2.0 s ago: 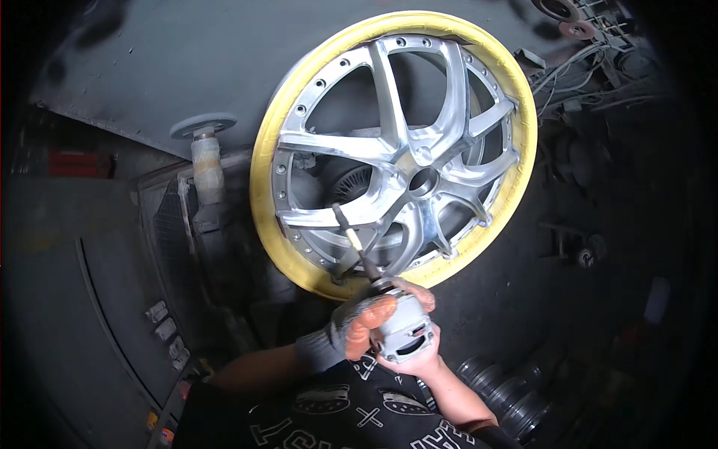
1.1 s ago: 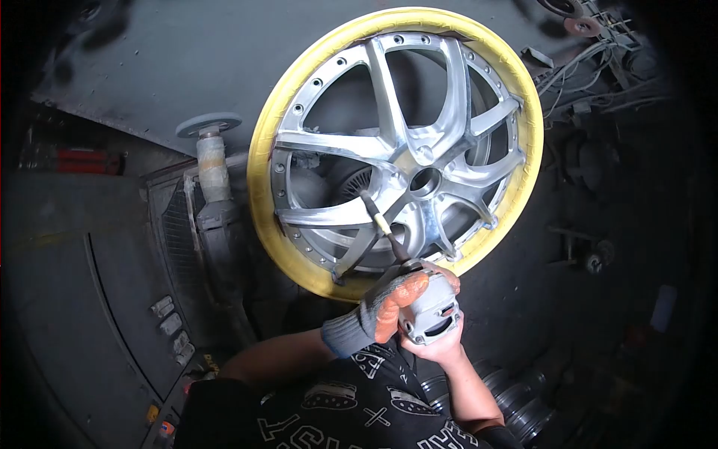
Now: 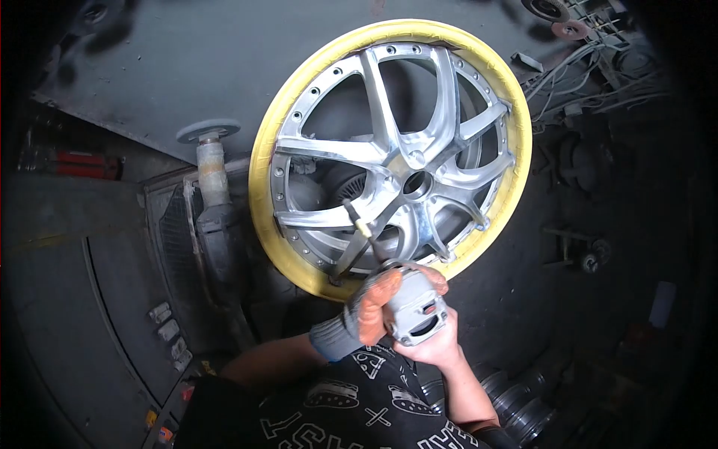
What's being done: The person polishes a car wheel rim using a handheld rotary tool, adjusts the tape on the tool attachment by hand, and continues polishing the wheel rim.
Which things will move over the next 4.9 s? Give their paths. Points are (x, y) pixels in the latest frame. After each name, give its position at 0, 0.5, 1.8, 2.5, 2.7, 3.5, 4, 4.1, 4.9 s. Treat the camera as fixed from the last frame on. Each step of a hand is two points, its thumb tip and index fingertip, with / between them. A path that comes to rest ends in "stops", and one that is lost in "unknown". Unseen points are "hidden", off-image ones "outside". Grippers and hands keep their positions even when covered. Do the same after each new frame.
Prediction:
grey and green rotary grinder with taped sanding shaft: (411, 299) (349, 297) (336, 312) (398, 302) (349, 318) (422, 286) (312, 319) (295, 315) (414, 306)
left hand: (389, 275)/(434, 282) (311, 262)/(388, 285) (294, 272)/(373, 297) (369, 267)/(423, 285) (310, 286)/(380, 299) (388, 238)/(445, 268) (268, 279)/(345, 303) (255, 273)/(331, 301) (396, 276)/(436, 289)
right hand: (392, 336)/(407, 304) (346, 336)/(362, 287) (331, 348)/(354, 302) (381, 343)/(398, 305) (340, 351)/(362, 307) (401, 329)/(416, 292) (309, 351)/(334, 303) (297, 349)/(326, 304) (394, 336)/(412, 307)

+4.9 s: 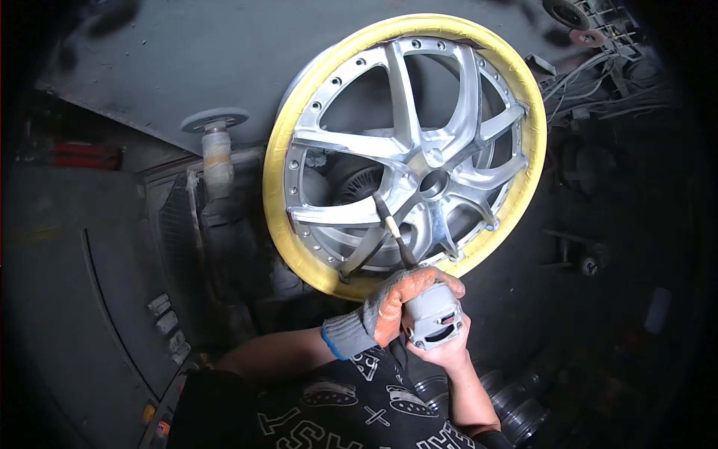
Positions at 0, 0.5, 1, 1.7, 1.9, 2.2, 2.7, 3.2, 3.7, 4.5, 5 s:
grey and green rotary grinder with taped sanding shaft: (430, 308) (344, 323) (423, 301) (337, 326) (372, 329) (456, 325) (498, 301) (501, 307) (520, 329) (532, 354) (507, 362)
left hand: (419, 278)/(455, 291) (321, 279)/(383, 304) (404, 250)/(453, 281) (313, 282)/(376, 300) (324, 272)/(408, 300) (431, 351)/(449, 338) (478, 327)/(503, 288) (472, 326)/(493, 295) (481, 371)/(496, 321) (470, 397)/(468, 372) (510, 362)/(516, 353)
right hand: (406, 336)/(426, 307) (343, 353)/(364, 309) (406, 337)/(425, 301) (335, 356)/(358, 314) (356, 363)/(383, 316) (410, 372)/(450, 303) (450, 344)/(482, 278) (457, 336)/(484, 274) (474, 381)/(497, 306) (507, 395)/(512, 338) (489, 398)/(500, 346)

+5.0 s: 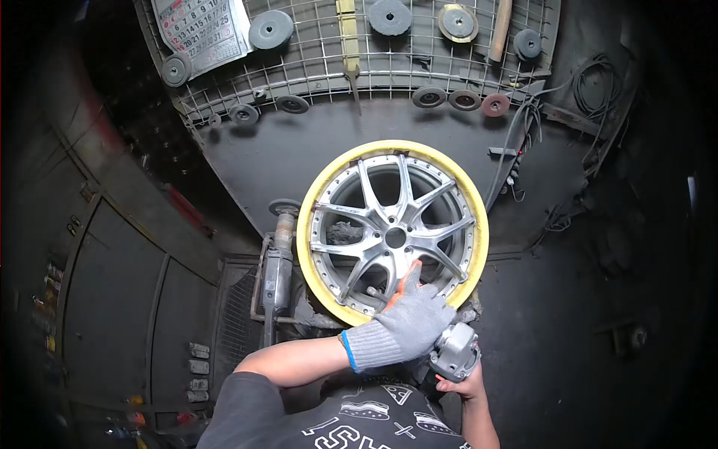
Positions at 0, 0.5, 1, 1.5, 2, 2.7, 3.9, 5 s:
grey and green rotary grinder with taped sanding shaft: (453, 349) (453, 343) (485, 337) (438, 359) (407, 384) (394, 385) (427, 398) (439, 407)
left hand: (437, 324)/(440, 313) (396, 329)/(413, 277) (379, 308)/(382, 280) (434, 334)/(451, 316) (421, 389)/(420, 385) (408, 398)/(399, 379) (427, 417)/(431, 406) (444, 422)/(444, 412)
right hand: (436, 387)/(448, 338) (440, 385)/(443, 333) (481, 384)/(461, 329) (427, 372)/(459, 342) (506, 330)/(496, 337) (476, 342)/(474, 346) (505, 390)/(501, 388) (514, 407)/(521, 404)

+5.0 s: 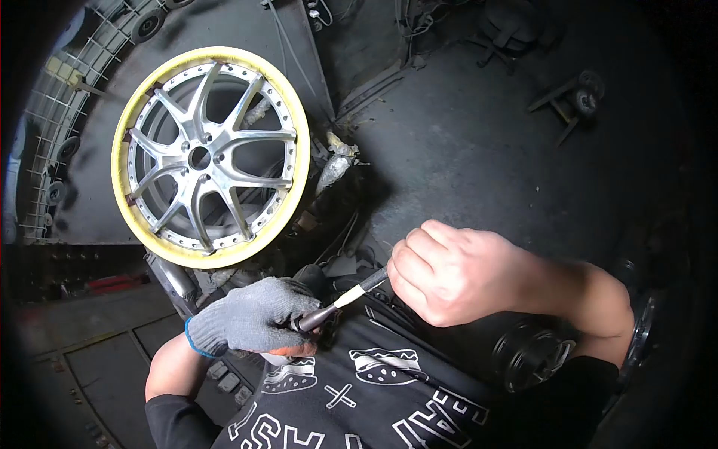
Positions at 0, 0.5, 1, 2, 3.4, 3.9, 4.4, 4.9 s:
grey and green rotary grinder with taped sanding shaft: (292, 328) (295, 326) (291, 330) (285, 336) (273, 308) (268, 231) (193, 206) (157, 238)
left hand: (311, 345)/(308, 329) (313, 341)/(306, 327) (309, 347)/(307, 332) (305, 353)/(302, 339) (295, 314)/(295, 307) (211, 200)/(244, 195) (181, 264)/(188, 197) (116, 263)/(159, 217)
right hand: (411, 276)/(423, 265) (411, 270)/(418, 264) (384, 265)/(383, 274) (397, 298)/(390, 281) (373, 151)/(383, 151) (287, 279)/(299, 187) (198, 296)/(235, 189) (169, 292)/(183, 251)

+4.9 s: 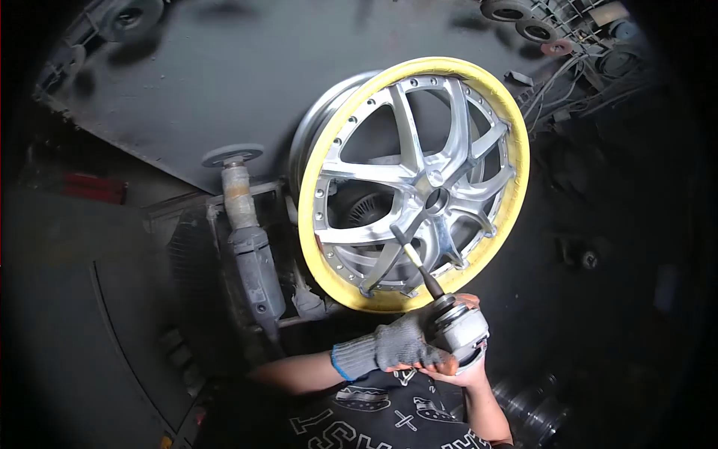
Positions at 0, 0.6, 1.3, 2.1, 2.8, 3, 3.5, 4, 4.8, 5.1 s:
grey and green rotary grinder with taped sanding shaft: (458, 323) (445, 299) (421, 308) (447, 284) (405, 308) (368, 320) (426, 300) (438, 294) (382, 315) (435, 290)
left hand: (447, 366)/(476, 304) (436, 267)/(459, 285) (406, 270)/(440, 282) (443, 315)/(455, 276) (402, 333)/(425, 292) (350, 339)/(401, 296) (425, 333)/(436, 286) (441, 327)/(440, 290) (386, 341)/(403, 292) (444, 313)/(444, 279)
right hand: (422, 372)/(440, 327) (412, 335)/(430, 299) (396, 348)/(417, 304) (421, 332)/(435, 295) (385, 354)/(406, 300) (366, 363)/(385, 303) (403, 345)/(429, 293) (414, 340)/(434, 290) (374, 354)/(401, 299) (413, 335)/(437, 284)

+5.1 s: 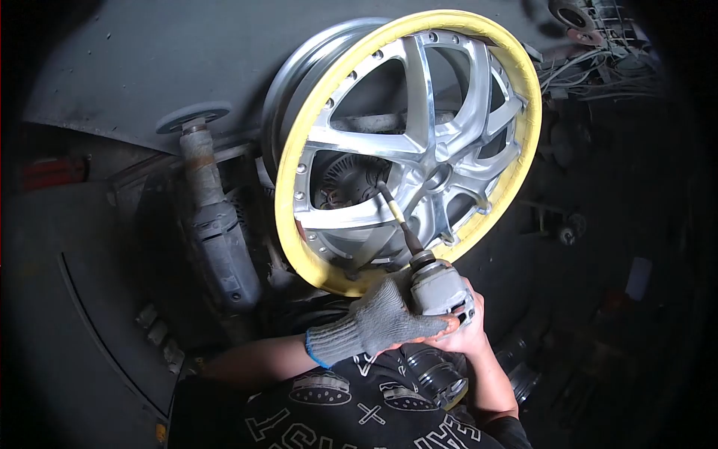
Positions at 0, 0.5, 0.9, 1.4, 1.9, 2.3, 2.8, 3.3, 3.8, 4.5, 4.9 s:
grey and green rotary grinder with taped sanding shaft: (439, 290) (415, 310) (356, 326) (441, 290) (394, 320) (443, 298) (454, 273) (400, 315) (414, 312) (419, 312) (363, 322)
left hand: (453, 325)/(451, 279) (427, 341)/(426, 295) (378, 363)/(384, 299) (455, 324)/(451, 275) (414, 354)/(410, 317) (459, 332)/(451, 296) (469, 306)/(461, 285) (415, 353)/(414, 304) (426, 351)/(427, 304) (434, 344)/(428, 298) (385, 360)/(386, 314)
right hand: (410, 334)/(438, 279) (396, 346)/(419, 291) (353, 366)/(377, 303) (417, 332)/(440, 275) (394, 356)/(408, 293) (480, 336)/(441, 273) (501, 295)/(449, 256) (437, 349)/(411, 290) (451, 347)/(423, 289) (452, 343)/(422, 290) (399, 359)/(380, 298)

